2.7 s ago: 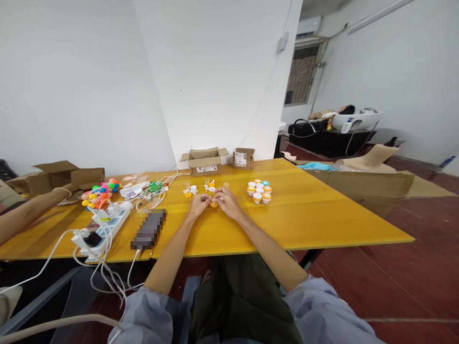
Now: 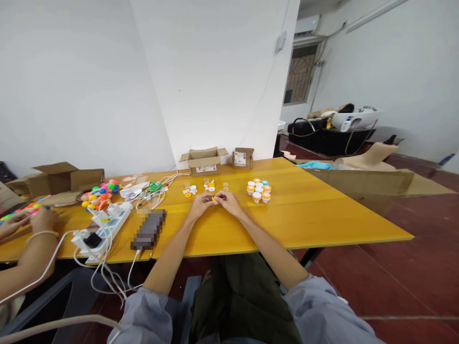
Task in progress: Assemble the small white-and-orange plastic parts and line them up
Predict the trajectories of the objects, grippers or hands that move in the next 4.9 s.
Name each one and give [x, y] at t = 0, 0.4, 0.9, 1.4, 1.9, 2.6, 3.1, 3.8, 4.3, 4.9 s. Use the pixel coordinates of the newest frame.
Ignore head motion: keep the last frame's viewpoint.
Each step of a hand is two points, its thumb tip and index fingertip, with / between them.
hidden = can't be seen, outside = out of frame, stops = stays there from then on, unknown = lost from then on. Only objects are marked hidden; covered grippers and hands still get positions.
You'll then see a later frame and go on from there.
orange plastic ring cap: [215, 201] [215, 201] [217, 197] [218, 199] [211, 209] stops
left hand: [219, 204]/[215, 199] [218, 206]/[215, 200] [217, 204]/[214, 201] [214, 200]/[213, 200] [209, 197]/[209, 198] [215, 198]/[212, 199] [214, 197]/[212, 199] [215, 200]/[217, 204] [213, 201]/[217, 203] [209, 200]/[214, 202]
right hand: [212, 199]/[213, 201] [213, 199]/[213, 201] [217, 195]/[216, 196] [218, 197]/[216, 197] [211, 204]/[209, 205] [210, 201]/[213, 201] [212, 201]/[211, 203] [218, 206]/[216, 207] [221, 206]/[218, 208] [228, 202]/[222, 203]

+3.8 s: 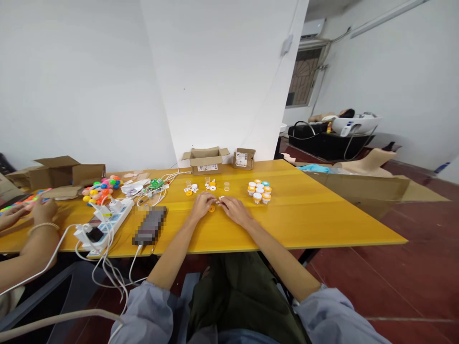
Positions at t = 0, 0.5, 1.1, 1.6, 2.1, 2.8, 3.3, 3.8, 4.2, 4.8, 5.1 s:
orange plastic ring cap: [212, 208] [212, 208] [212, 208] hidden hidden hidden hidden hidden hidden [224, 198] [222, 197]
left hand: [216, 199]/[217, 203] [214, 200]/[217, 202] [210, 199]/[214, 201] [213, 203]/[220, 203] [212, 201]/[220, 200] [213, 201]/[218, 198] [223, 208]/[223, 194] [232, 200]/[228, 190] [233, 195]/[231, 187] [218, 179]/[220, 179] [217, 180]/[221, 183]
right hand: [218, 205]/[217, 206] [221, 205]/[219, 207] [228, 201]/[222, 202] [226, 203]/[221, 201] [225, 203]/[219, 200] [228, 201]/[221, 199] [234, 191]/[226, 192] [237, 189]/[229, 193] [237, 190]/[231, 193] [218, 202]/[231, 189] [218, 197]/[230, 186]

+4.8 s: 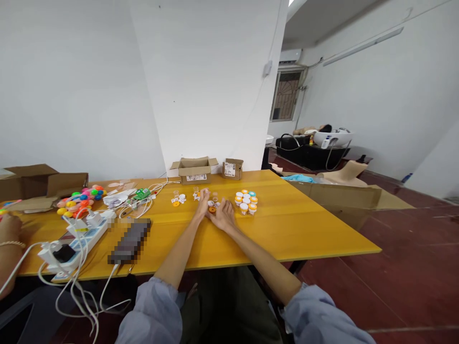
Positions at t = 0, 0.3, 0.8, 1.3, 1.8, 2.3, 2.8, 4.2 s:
orange plastic ring cap: [212, 209] [211, 209] hidden hidden hidden [216, 198] stops
white plastic disc lid: [211, 204] [210, 204] [211, 199] [212, 193] stops
left hand: [206, 189]/[208, 190] [205, 191]/[210, 194] [202, 193]/[207, 195] [200, 197]/[205, 199] [200, 197]/[205, 200] [203, 198]/[207, 201] [207, 200]/[208, 206] [209, 202]/[211, 207]
right hand: [206, 213]/[220, 199] [206, 208]/[219, 196] [209, 199]/[216, 191] [210, 194]/[218, 186] [208, 197]/[218, 186] [211, 204]/[224, 198] [212, 205]/[220, 197] [216, 203]/[216, 196]

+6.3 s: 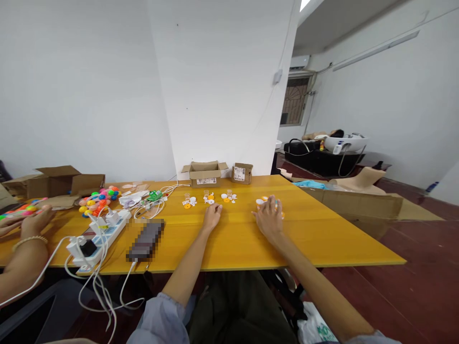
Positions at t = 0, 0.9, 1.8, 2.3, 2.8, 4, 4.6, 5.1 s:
small cup with white-and-orange lid: hidden [236, 209] [232, 199] [229, 203] [223, 208] [218, 212] stops
left hand: [220, 206]/[221, 212] [220, 205]/[221, 210] [219, 206]/[220, 210] [222, 204]/[222, 205] [224, 208]/[224, 205] [217, 206]/[215, 213] [214, 204]/[211, 216] [218, 210]/[214, 216]
right hand: [254, 211]/[257, 202] [235, 213]/[234, 209] [230, 203]/[230, 198] [225, 208]/[224, 202] unknown

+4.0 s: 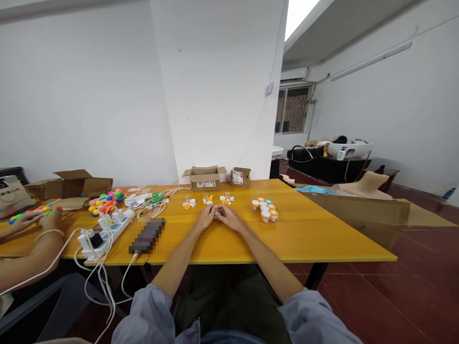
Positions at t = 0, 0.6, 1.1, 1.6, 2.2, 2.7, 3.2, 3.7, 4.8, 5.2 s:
left hand: [216, 207]/[214, 214] [213, 206]/[210, 217] [216, 211]/[213, 217] [219, 215]/[214, 215] [219, 221]/[211, 214] stops

